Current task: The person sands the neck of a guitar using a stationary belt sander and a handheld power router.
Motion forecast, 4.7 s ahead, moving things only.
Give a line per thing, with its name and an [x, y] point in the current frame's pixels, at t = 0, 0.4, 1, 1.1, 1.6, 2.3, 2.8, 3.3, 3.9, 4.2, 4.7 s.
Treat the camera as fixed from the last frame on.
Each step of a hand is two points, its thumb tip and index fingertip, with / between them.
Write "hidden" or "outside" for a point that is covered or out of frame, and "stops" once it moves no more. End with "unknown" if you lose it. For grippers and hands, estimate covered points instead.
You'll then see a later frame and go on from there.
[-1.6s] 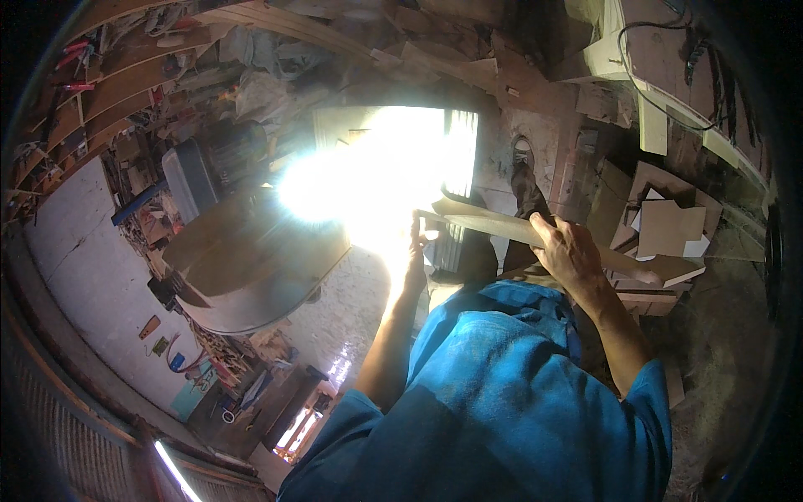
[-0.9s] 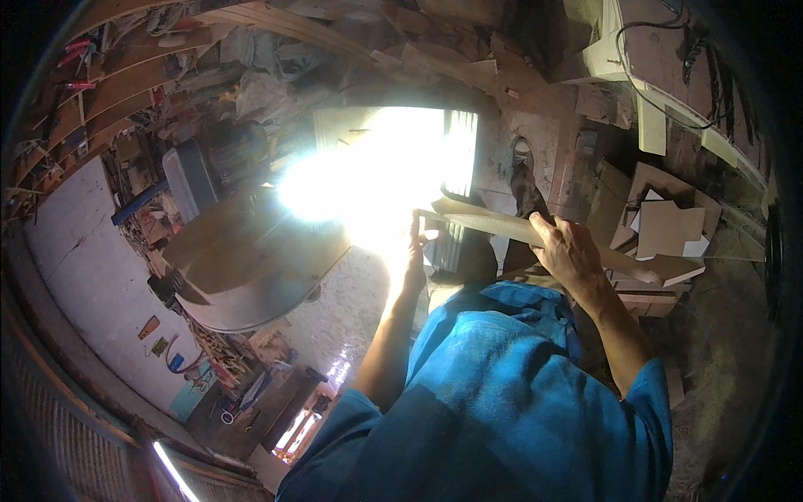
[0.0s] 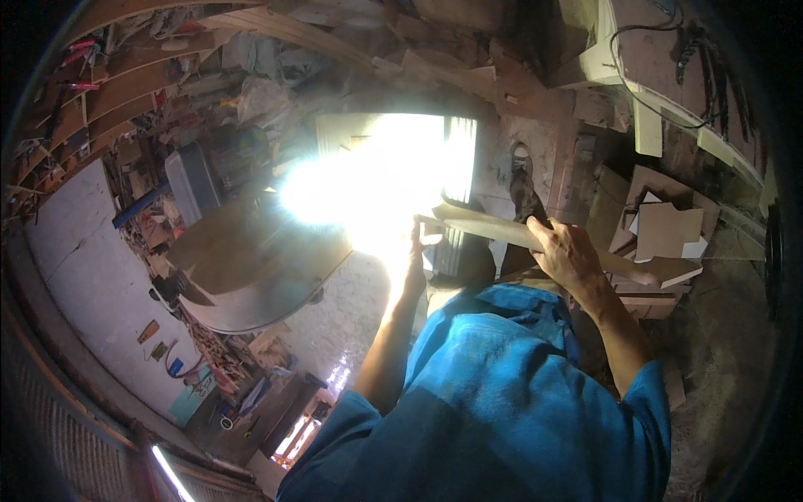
wooden guitar neck: [517, 235] [517, 237] [523, 250] [522, 249] [544, 259] [525, 280] [522, 285] [508, 277] [442, 318] [440, 331] [409, 365]
left hand: [413, 222]/[416, 218] [412, 225]/[415, 222] [335, 254]/[343, 246] [304, 247]/[307, 237] [284, 206]/[292, 185] [304, 188]/[304, 172] [320, 180]/[312, 163] [314, 191]/[321, 178] [355, 352]/[358, 340] [372, 365]/[374, 357] [377, 388]/[378, 384]
right hand: [535, 251]/[535, 221] [532, 255]/[530, 219] [548, 261]/[538, 235] [551, 260]/[540, 236] [557, 264]/[559, 258] [543, 292]/[558, 276] [535, 298]/[554, 280] [522, 285]/[522, 281] [496, 285]/[479, 272] [491, 296]/[466, 288] [444, 334]/[422, 333]

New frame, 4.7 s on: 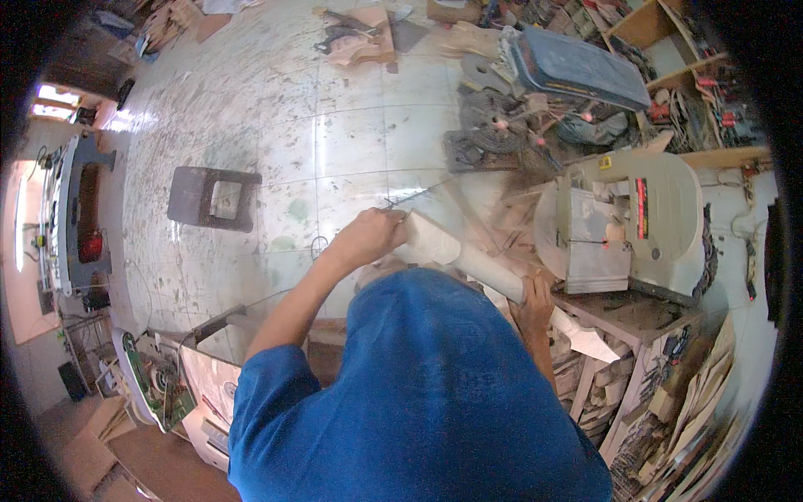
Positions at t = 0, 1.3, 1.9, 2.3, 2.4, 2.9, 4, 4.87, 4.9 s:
wooden guitar neck: [504, 280] [357, 204] [349, 200] [328, 200] [320, 201] [260, 214] [180, 236] [178, 246] [179, 245]
left hand: [402, 231]/[396, 227] [255, 259]/[250, 262] [279, 285]/[269, 284] [302, 304]/[296, 307] [306, 310]/[300, 311] [291, 317]/[292, 320] [200, 314]/[209, 312] [189, 318]/[183, 318] [190, 318]/[184, 318]
right hand: [510, 295]/[523, 278] [385, 210]/[375, 191] [378, 189]/[363, 182] [354, 176]/[334, 176] [345, 176]/[326, 177] [272, 192]/[255, 200] [196, 204]/[185, 210] [200, 211]/[188, 222] [200, 210]/[189, 221]

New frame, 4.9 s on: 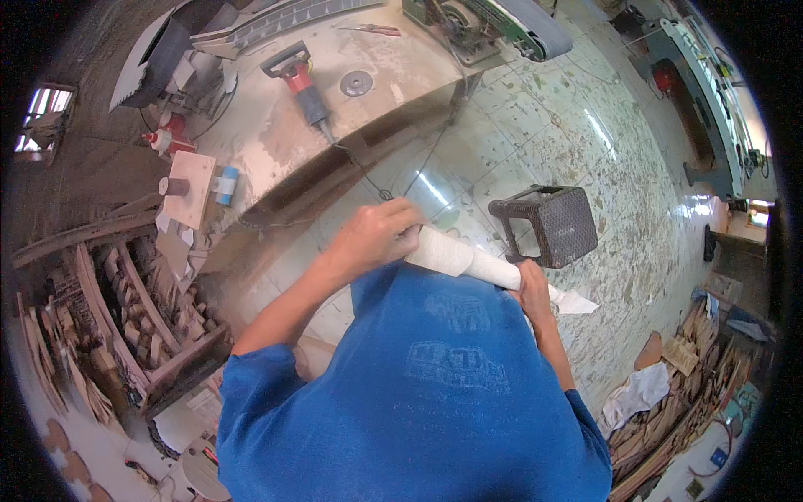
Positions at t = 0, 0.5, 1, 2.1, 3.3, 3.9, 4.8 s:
wooden guitar neck: [498, 271] [499, 280] [501, 275] [457, 182] [417, 264] [409, 273] [383, 228]
left hand: [411, 227]/[423, 219] [399, 217]/[406, 215] [412, 222]/[416, 207] [488, 181]/[488, 160] [461, 270]/[432, 254] [456, 276]/[430, 257] [441, 177]/[435, 194]
right hand: [507, 287]/[516, 271] [506, 294]/[515, 281] [503, 292]/[515, 278] [550, 191]/[572, 153] [500, 245]/[501, 228] [490, 253]/[500, 240] [550, 213]/[529, 203]

